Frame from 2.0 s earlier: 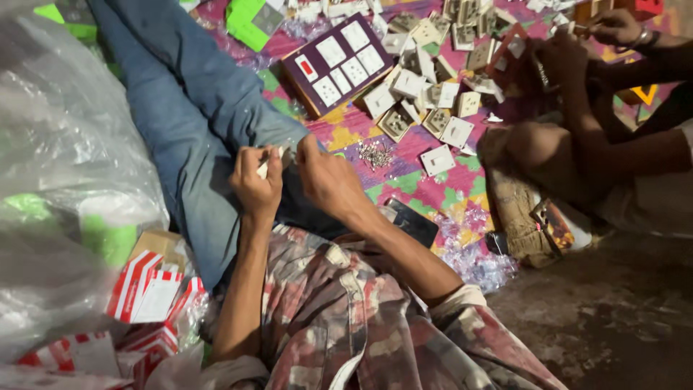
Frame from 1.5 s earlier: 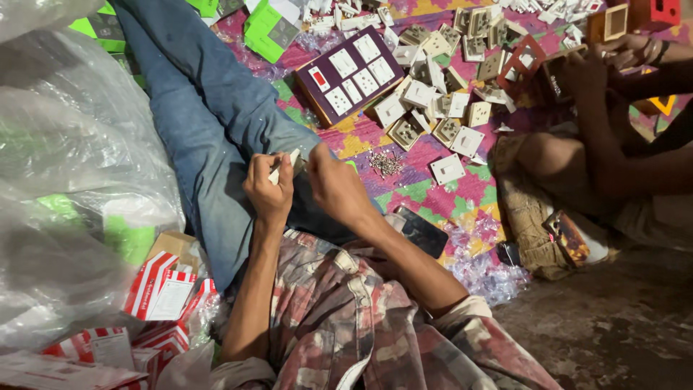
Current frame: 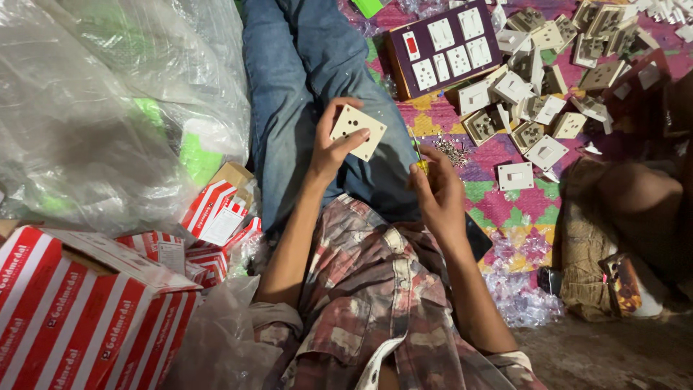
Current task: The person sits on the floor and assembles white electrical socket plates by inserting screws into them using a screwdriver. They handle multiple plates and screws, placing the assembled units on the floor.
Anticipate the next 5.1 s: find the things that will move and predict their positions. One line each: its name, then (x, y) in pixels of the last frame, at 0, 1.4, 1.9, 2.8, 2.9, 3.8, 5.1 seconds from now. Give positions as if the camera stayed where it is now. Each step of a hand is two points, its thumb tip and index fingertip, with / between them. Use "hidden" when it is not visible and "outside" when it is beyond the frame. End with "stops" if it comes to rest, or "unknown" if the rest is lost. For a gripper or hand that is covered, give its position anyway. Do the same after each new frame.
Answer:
white socket plate: (358, 132) (386, 143) (382, 142) (379, 139) (377, 141) (374, 135) (359, 124)
yellow-handled screwdriver: (420, 160) (410, 146) (402, 144) hidden hidden (399, 140) hidden
left hand: (365, 132)/(359, 112) (391, 152)/(384, 104) (390, 149)/(381, 105) (388, 148)/(372, 109) (390, 148)/(371, 109) (383, 136)/(373, 121) (366, 131)/(358, 115)
right hand: (413, 167)/(418, 146) (420, 146)/(411, 150) (408, 142)/(399, 154) (403, 157)/(408, 140) (408, 159)/(407, 135) (401, 153)/(404, 139) (369, 151)/(376, 142)

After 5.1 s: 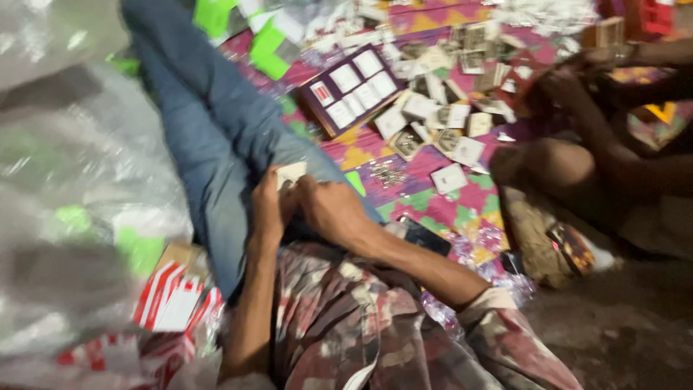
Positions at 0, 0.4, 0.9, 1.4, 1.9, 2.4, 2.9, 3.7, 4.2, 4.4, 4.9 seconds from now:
white socket plate: (290, 175) (285, 181) (279, 176) (285, 171) (273, 176) (365, 191) hidden hidden hidden hidden hidden
white socket plate: (480, 124) (480, 124) (480, 124) (480, 124) (480, 124) (480, 124) (480, 124) (475, 133) (425, 153) (380, 178) (291, 189)
left hand: (298, 180)/(287, 168) (298, 183)/(282, 173) (293, 182)/(277, 177) (287, 184)/(282, 179) (287, 170)/(280, 170) (322, 209)/(342, 179) (352, 223)/(347, 201) (338, 204)/(339, 198) (341, 203)/(341, 196) (349, 220)/(345, 188) (301, 185)/(302, 174)
right hand: (303, 198)/(308, 187) (291, 178)/(296, 196) (293, 204)/(295, 191) (276, 186)/(290, 186) (324, 218)/(328, 210) (349, 201)/(364, 184) (392, 166)/(388, 181) (459, 140)/(478, 136) (412, 167)/(438, 143) (363, 195)/(391, 159) (329, 196)/(330, 189)

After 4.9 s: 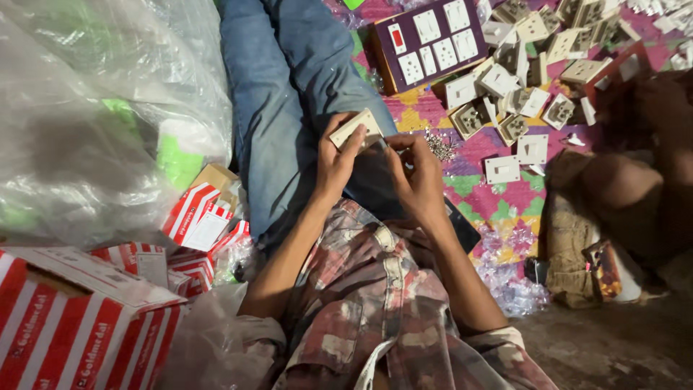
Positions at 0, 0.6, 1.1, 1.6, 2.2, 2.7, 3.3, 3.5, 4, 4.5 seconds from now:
white socket plate: (356, 130) (360, 134) (372, 135) (380, 139) (373, 139) (351, 127) (347, 125) (347, 128) (348, 134) (350, 134)
yellow-handled screwdriver: (389, 149) hidden hidden hidden hidden hidden outside outside outside outside
left hand: (360, 129)/(363, 117) (357, 138)/(362, 120) (357, 138)/(361, 119) (358, 139)/(363, 120) (361, 137)/(353, 119) (343, 126)/(331, 111) (337, 117)/(327, 100) (336, 118)/(326, 102) (336, 122)/(328, 108) (335, 121)/(327, 108)
right hand: (389, 150)/(392, 142) (386, 144)/(395, 114) (384, 141)/(385, 115) (380, 133)/(374, 118) (370, 130)/(382, 120) (408, 160)/(414, 163) outside outside outside outside

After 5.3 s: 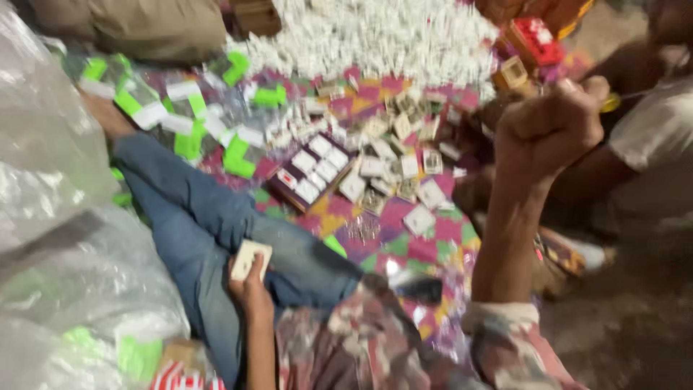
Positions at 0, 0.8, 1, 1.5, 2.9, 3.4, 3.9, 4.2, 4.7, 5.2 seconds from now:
white socket plate: (250, 261) (252, 265) (254, 273) (254, 271) (264, 262) (260, 265) (265, 265) (265, 268) (289, 268) (267, 272)
yellow-handled screwdriver: (612, 103) (300, 241) (280, 257) (276, 263) hidden hidden hidden hidden (314, 248) (300, 259)
left hand: (257, 259)/(247, 254) (262, 266)/(248, 262) (263, 269)/(249, 263) (267, 262)/(256, 261) (278, 257)/(261, 260) (273, 258)/(258, 258) (278, 259)/(262, 259) (281, 261)/(261, 258) (286, 284)/(289, 258) (274, 266)/(269, 262)
right hand: (444, 86)/(465, 96) (297, 245)/(301, 244) (283, 263)/(280, 250) (277, 267)/(272, 256) (289, 248)/(295, 252) (270, 255)/(280, 251) (296, 271)/(301, 265) (301, 273)/(305, 265) (293, 255)/(299, 255) (287, 275)/(279, 248)

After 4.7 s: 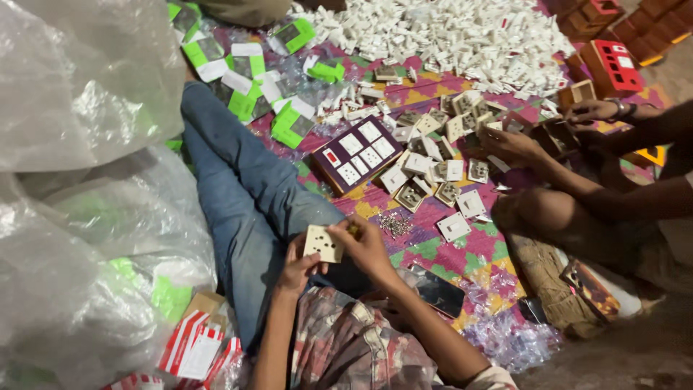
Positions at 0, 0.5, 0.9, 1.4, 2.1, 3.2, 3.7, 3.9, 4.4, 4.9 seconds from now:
white socket plate: (324, 244) (303, 242) (302, 244) (302, 244) (309, 240) (295, 250) (290, 245) (288, 243) (289, 251) (296, 249)
yellow-handled screwdriver: (352, 230) (338, 237) (325, 243) (324, 243) hidden (319, 249) (325, 250) (325, 247) (322, 250) (318, 253)
left hand: (317, 258)/(323, 235) (310, 239)/(305, 234) (312, 246)/(306, 231) (319, 241)/(304, 236) (325, 240)/(308, 230) (307, 263)/(301, 235) (298, 248)/(294, 225) (292, 244)/(291, 224) (300, 248)/(296, 238) (310, 244)/(304, 242)
right hand: (331, 232)/(336, 233) (323, 249)/(320, 222) (321, 250)/(321, 236) (319, 249)/(321, 239) (325, 237)/(327, 236) (323, 250)/(319, 260) (325, 253)/(326, 263) (328, 253)/(326, 261) (329, 257)/(324, 250) (323, 259)/(323, 249)

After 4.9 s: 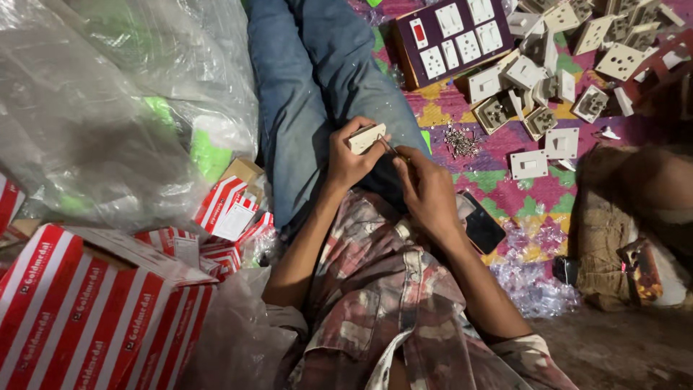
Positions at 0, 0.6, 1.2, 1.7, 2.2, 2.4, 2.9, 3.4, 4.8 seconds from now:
white socket plate: (367, 139) (363, 139) (373, 138) (372, 138) (360, 149) (358, 158) (362, 161) (316, 24) hidden
left hand: (385, 138)/(379, 133) (383, 139)/(377, 134) (389, 136)/(378, 129) (387, 136)/(375, 129) (379, 141)/(366, 134) (375, 152)/(362, 144) (381, 151)/(369, 143) outside outside
right hand: (398, 161)/(400, 150) (400, 161)/(403, 149) (398, 163)/(403, 148) (393, 155)/(397, 150) (394, 151)/(386, 166) (395, 159)/(386, 166) (406, 169)/(401, 161) (547, 177)/(530, 172) (456, 269)/(462, 271)

